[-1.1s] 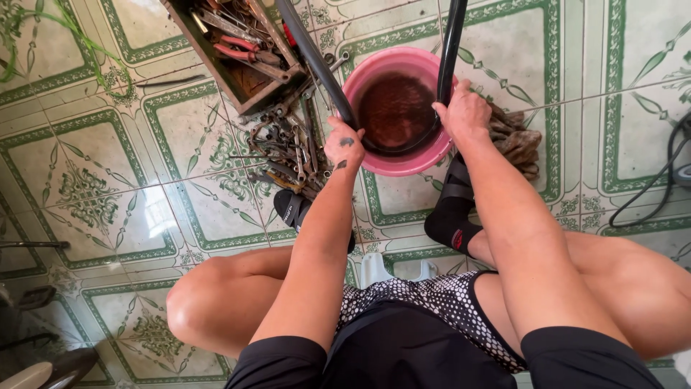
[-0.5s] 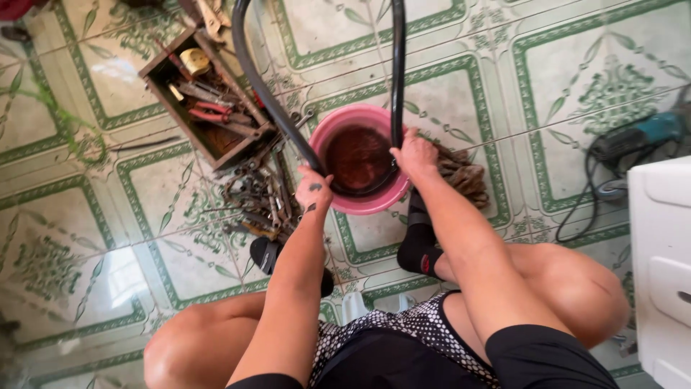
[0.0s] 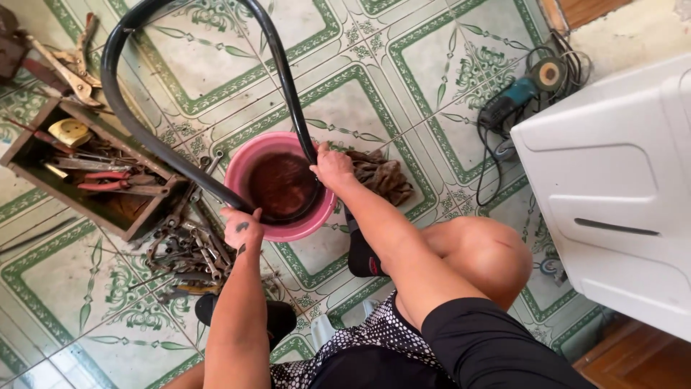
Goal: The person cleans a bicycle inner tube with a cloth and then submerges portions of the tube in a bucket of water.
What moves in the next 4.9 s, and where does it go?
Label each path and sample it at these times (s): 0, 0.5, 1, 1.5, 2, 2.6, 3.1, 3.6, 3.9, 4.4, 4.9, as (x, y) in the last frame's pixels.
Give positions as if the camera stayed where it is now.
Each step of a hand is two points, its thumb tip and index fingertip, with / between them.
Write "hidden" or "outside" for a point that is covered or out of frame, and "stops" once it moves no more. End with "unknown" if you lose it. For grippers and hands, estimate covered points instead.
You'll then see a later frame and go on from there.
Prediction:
black bicycle inner tube: (289, 219) (288, 217) (299, 208) (305, 205) stops

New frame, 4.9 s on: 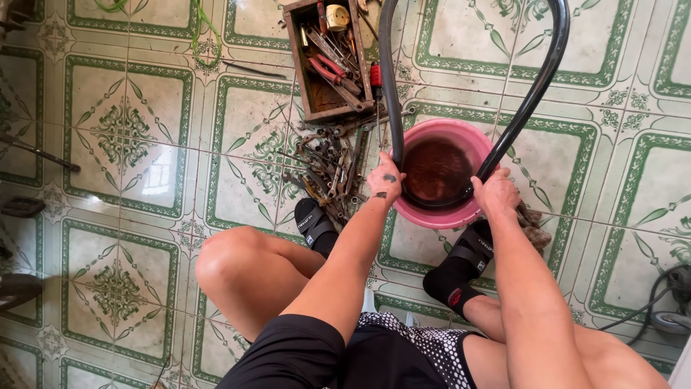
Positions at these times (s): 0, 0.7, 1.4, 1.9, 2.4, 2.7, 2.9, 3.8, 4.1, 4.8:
black bicycle inner tube: (435, 205) (435, 205) (436, 206) (435, 204) (434, 203) (428, 206) (429, 205) (419, 212) (415, 201) (420, 204)
left hand: (404, 175)/(385, 161) (403, 174)/(385, 161) (403, 175)/(384, 161) (403, 174)/(384, 161) (402, 173)/(383, 159) (403, 175)/(383, 159) (404, 175)/(384, 158) (398, 172)/(387, 151) (390, 168)/(377, 153) (395, 175)/(386, 161)
right hand: (472, 178)/(504, 177) (472, 178)/(503, 176) (471, 179)/(504, 177) (471, 178)/(503, 177) (470, 178)/(501, 177) (472, 182)/(504, 181) (473, 182)/(505, 181) (479, 190)/(507, 170) (489, 183)/(514, 174) (495, 184)/(514, 175)

